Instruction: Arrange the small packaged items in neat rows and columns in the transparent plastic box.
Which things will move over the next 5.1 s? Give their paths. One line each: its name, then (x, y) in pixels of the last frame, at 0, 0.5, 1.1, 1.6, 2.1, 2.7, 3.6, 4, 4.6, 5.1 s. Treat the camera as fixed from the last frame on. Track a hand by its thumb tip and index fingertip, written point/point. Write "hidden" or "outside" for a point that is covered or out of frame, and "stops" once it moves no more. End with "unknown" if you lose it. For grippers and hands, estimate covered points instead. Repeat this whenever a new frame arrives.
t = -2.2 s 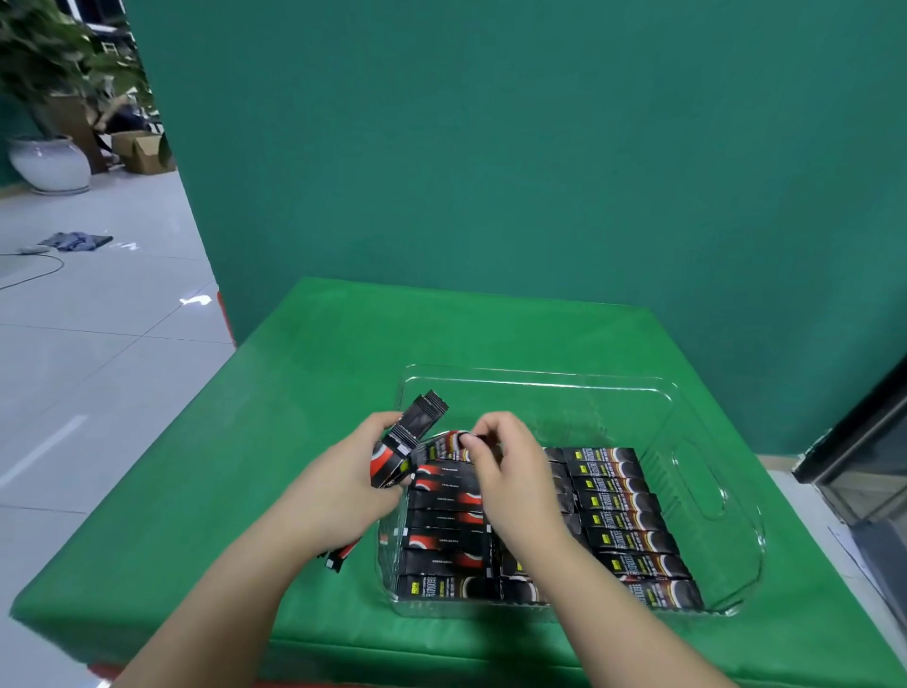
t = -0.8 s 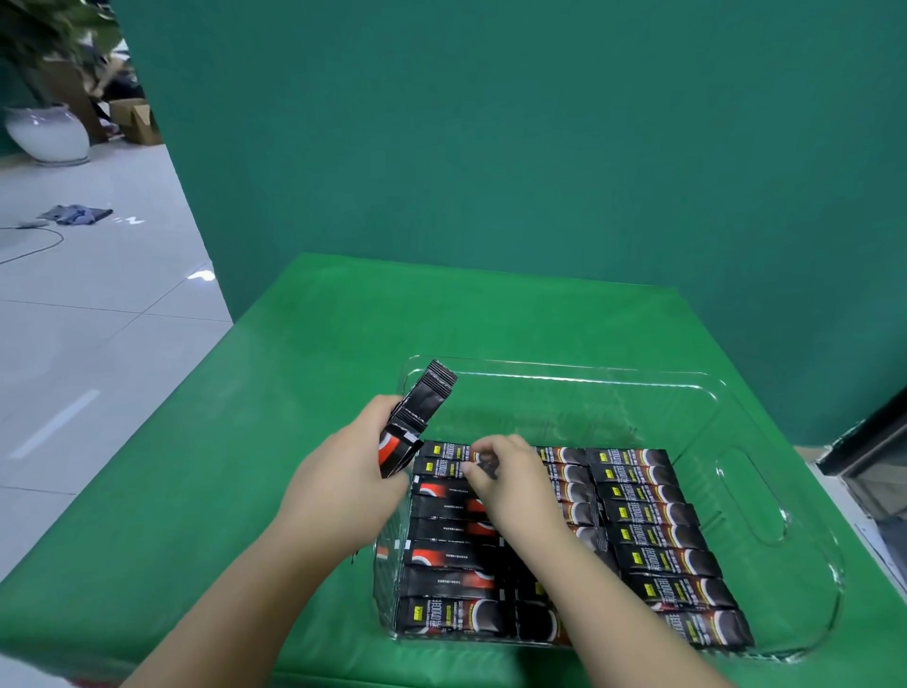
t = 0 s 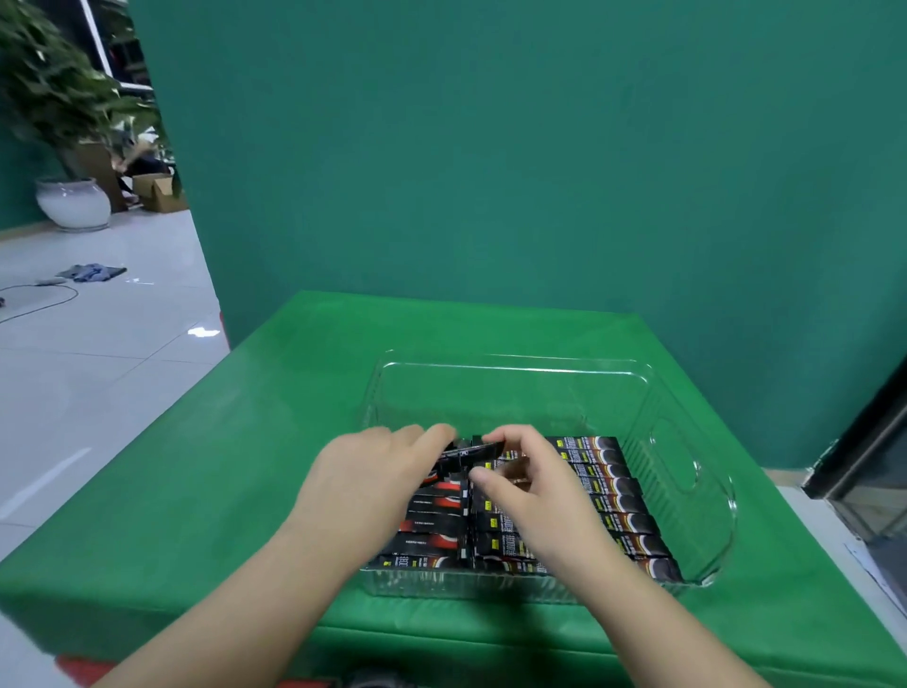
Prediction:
bunch of black coffee sachets: (432, 471) (468, 507) (340, 364) (309, 471) (309, 477) (312, 480) (313, 480) (314, 481) (312, 477) (318, 444)
black coffee sachet: (475, 454) (497, 491) (508, 453) (465, 451) (399, 445) (395, 452) (394, 466) (396, 477) (393, 478) (425, 493)
left hand: (385, 511)/(434, 452) (444, 506)/(483, 437) (355, 373)/(355, 338) (314, 477)/(299, 442) (316, 484)/(300, 445) (316, 484)/(300, 448) (318, 482)/(302, 447) (317, 482)/(301, 449) (314, 482)/(299, 448) (355, 433)/(334, 418)
right hand: (468, 470)/(478, 448) (494, 497)/(491, 483) (543, 463)/(545, 459) (495, 429)/(482, 441) (403, 469)/(413, 450) (397, 473)/(401, 443) (403, 489)/(405, 457) (424, 468)/(422, 451) (441, 463)/(434, 453) (476, 501)/(473, 489)

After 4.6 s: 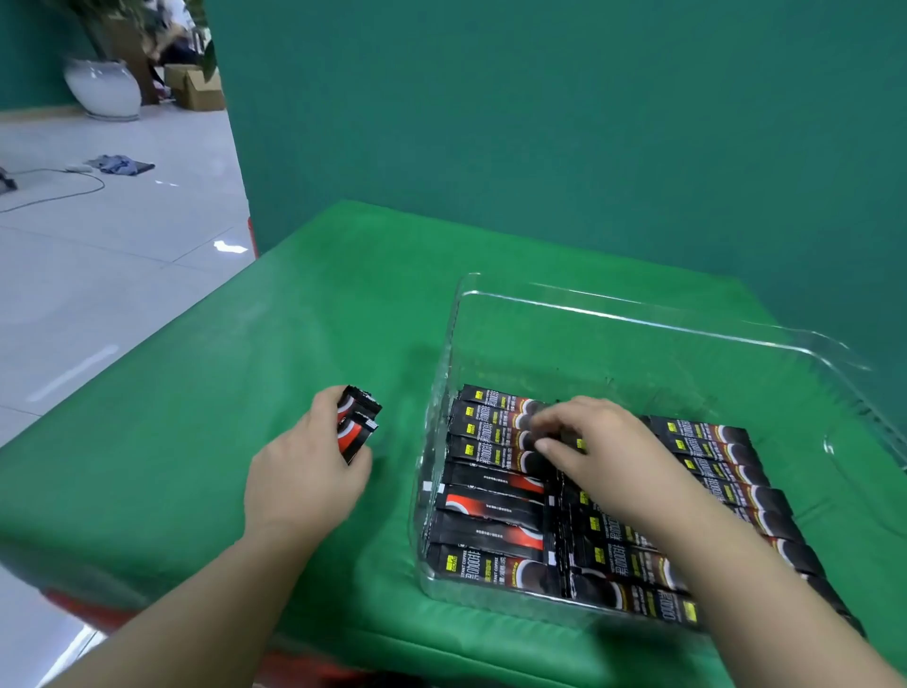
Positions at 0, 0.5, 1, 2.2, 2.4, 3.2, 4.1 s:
bunch of black coffee sachets: (354, 423) (401, 391) (596, 488) (490, 508) (477, 513) (477, 511) (486, 518)
black coffee sachet: (495, 454) (585, 504) (585, 504) (585, 504) hidden hidden hidden
black coffee sachet: hidden hidden hidden (608, 474) (549, 474) (502, 462) (582, 503)
left hand: (357, 430)/(340, 383) (456, 381)/(433, 352) (623, 520)/(572, 417) (511, 530)/(489, 431) (505, 533)/(476, 443) (510, 527)/(477, 441) (516, 528)/(483, 456)
right hand: (531, 431)/(519, 415) (597, 499)/(588, 478) (617, 510)/(636, 501) (623, 476)/(631, 478) (552, 465)/(556, 449) (508, 476)/(496, 456) (605, 402)/(613, 414)

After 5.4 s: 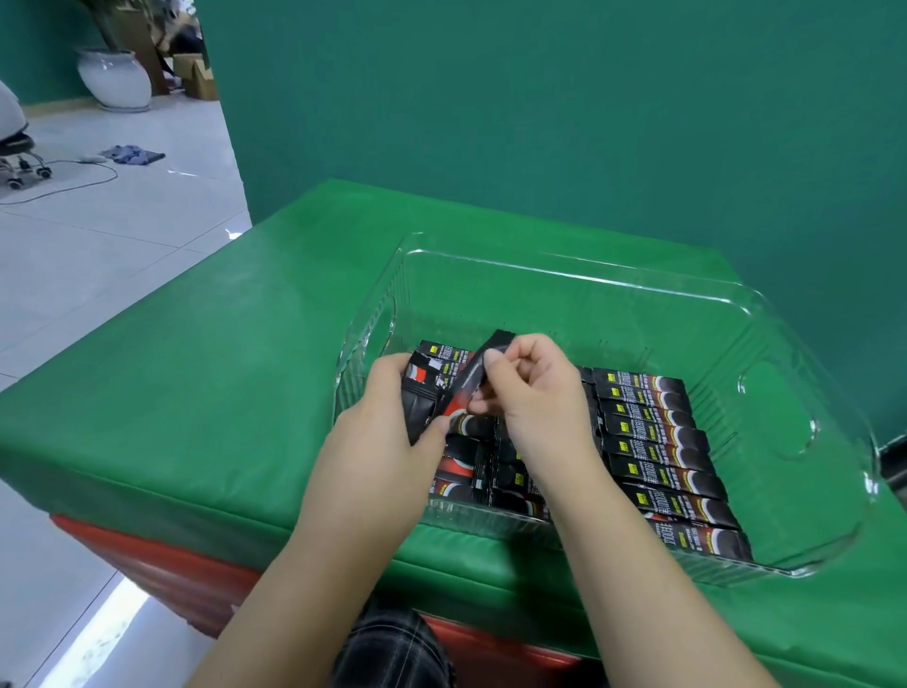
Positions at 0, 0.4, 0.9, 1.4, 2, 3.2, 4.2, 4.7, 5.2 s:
bunch of black coffee sachets: (419, 401) (420, 399) (398, 401) (336, 419) (341, 428) (383, 417) (336, 431) (377, 436) (388, 417)
black coffee sachet: (472, 376) (475, 373) (480, 340) (431, 406) (423, 437) hidden (406, 417) stops
black coffee sachet: hidden hidden hidden hidden hidden (436, 396) (414, 452) (409, 454) (403, 455)
left hand: (445, 410)/(428, 361) (450, 405)/(415, 367) (430, 411)/(409, 391) (384, 425)/(364, 398) (387, 438)/(364, 406) (427, 435)/(394, 397) (379, 440)/(356, 409) (403, 449)/(373, 419) (416, 427)/(391, 376)
right hand: (481, 353)/(495, 367) (491, 359)/(502, 372) (458, 367)/(471, 372) (430, 411)/(450, 393) (426, 440)/(425, 414) (415, 407)/(442, 421) (420, 454)/(408, 435) (412, 421)/(407, 430) (435, 384)/(441, 404)

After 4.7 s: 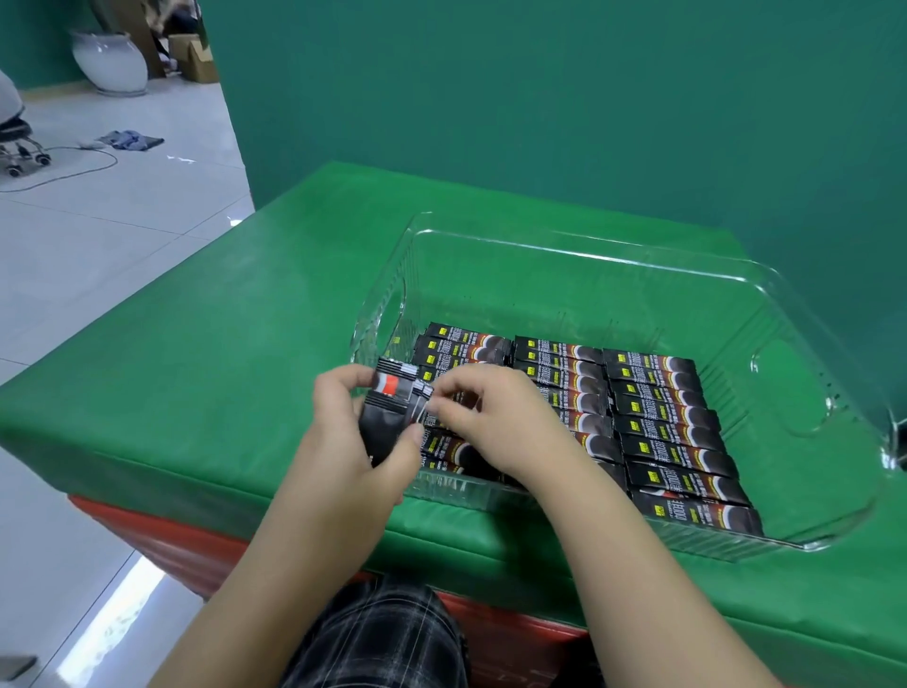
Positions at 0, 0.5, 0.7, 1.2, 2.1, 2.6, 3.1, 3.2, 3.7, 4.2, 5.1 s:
bunch of black coffee sachets: (391, 414) (402, 396) (389, 393) (384, 389) (335, 401) (335, 400) (340, 398) (339, 398) (339, 401) (340, 400) (359, 391)
black coffee sachet: hidden (437, 386) (450, 375) (456, 370) (426, 427) (423, 458) (423, 458) (423, 458) (419, 459) (448, 412) (434, 458)
left hand: (417, 426)/(388, 396) (430, 405)/(405, 354) (422, 400)/(410, 370) (420, 395)/(411, 364) (391, 410)/(363, 359) (391, 408)/(365, 360) (396, 409)/(369, 358) (394, 406)/(364, 353) (396, 409)/(366, 355) (395, 412)/(365, 357) (413, 403)/(385, 344)
right hand: (425, 401)/(420, 409) (448, 363)/(455, 382) (474, 339)/(480, 365) (441, 371)/(456, 362) (405, 452)/(409, 422) (432, 443)/(431, 429) (434, 433)/(426, 422) (427, 433)/(434, 432) (418, 461)/(435, 462) (439, 398)/(442, 378) (450, 440)/(469, 456)

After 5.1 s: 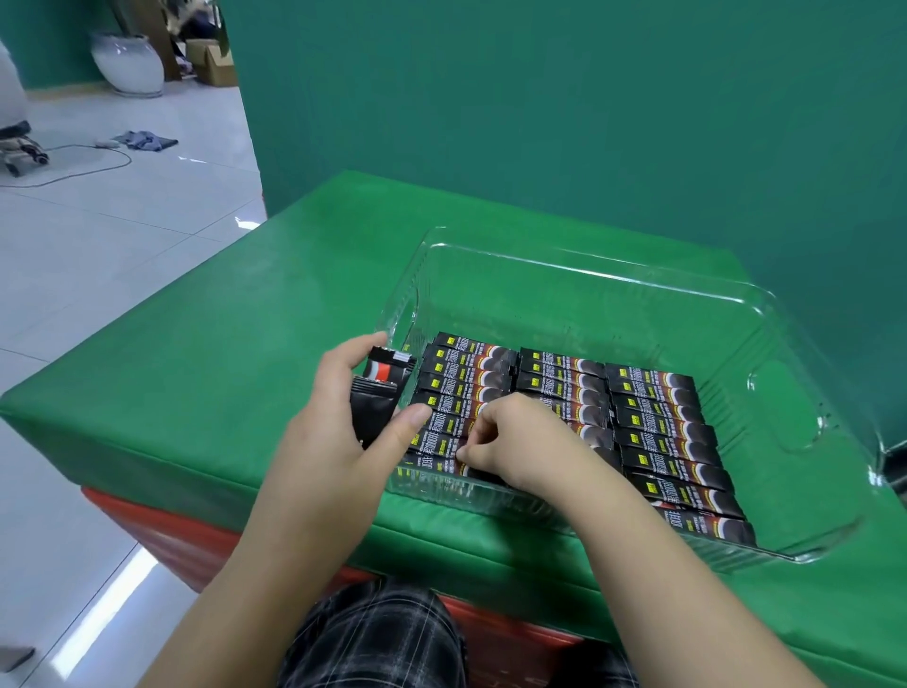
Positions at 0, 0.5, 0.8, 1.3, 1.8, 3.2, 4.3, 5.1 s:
bunch of black coffee sachets: (377, 397) (434, 402) (428, 429) (424, 413) (424, 406) (441, 374) (414, 386) (419, 392)
black coffee sachet: (441, 464) (472, 466) stops
black coffee sachet: hidden hidden (440, 404) (504, 378) (500, 337) (507, 448) (474, 327) (465, 339)
black coffee sachet: hidden hidden hidden (500, 358) (505, 330) (476, 365) (452, 373) (460, 383)
left hand: (426, 410)/(404, 355) (447, 413)/(435, 357) (460, 427)/(435, 364) (439, 414)/(444, 370) (438, 412)/(439, 373) (462, 378)/(452, 324) (446, 394)/(442, 340) (455, 401)/(445, 346)
right hand: (456, 447)/(475, 462) (456, 374)/(452, 389) (450, 396)/(449, 386) (544, 333)/(540, 354) (525, 310)/(530, 326) (523, 389)/(527, 399) (494, 328)/(495, 332) (480, 368)/(465, 358)

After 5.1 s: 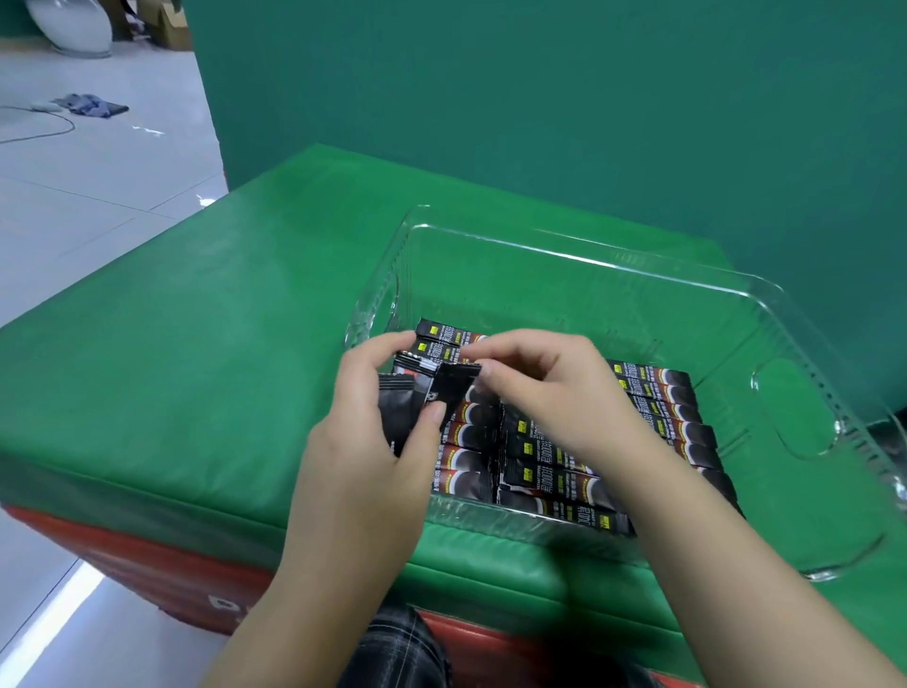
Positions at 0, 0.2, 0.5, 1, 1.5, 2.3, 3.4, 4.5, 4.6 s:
bunch of black coffee sachets: (404, 400) (416, 404) (416, 398) (427, 398) (429, 393) (428, 395) (426, 390) (445, 417) (452, 416)
black coffee sachet: (451, 387) (466, 389) (495, 346) (445, 353) stops
black coffee sachet: hidden hidden hidden hidden hidden (485, 369) (446, 368) stops
left hand: (445, 409)/(436, 347) (453, 409)/(448, 355) (450, 397)/(437, 332) (459, 404)/(424, 334) (464, 388)/(426, 328) (427, 390)/(428, 346) (429, 391)/(437, 367) (454, 415)/(452, 408) (466, 423)/(456, 382)
right hand: (472, 368)/(456, 358) (454, 437)/(450, 410) (478, 376)/(514, 383) (450, 346)/(463, 316) (466, 345)/(464, 334) (528, 322)/(514, 343) (469, 349)/(473, 345) (435, 393)/(462, 400) (463, 380)/(478, 385)

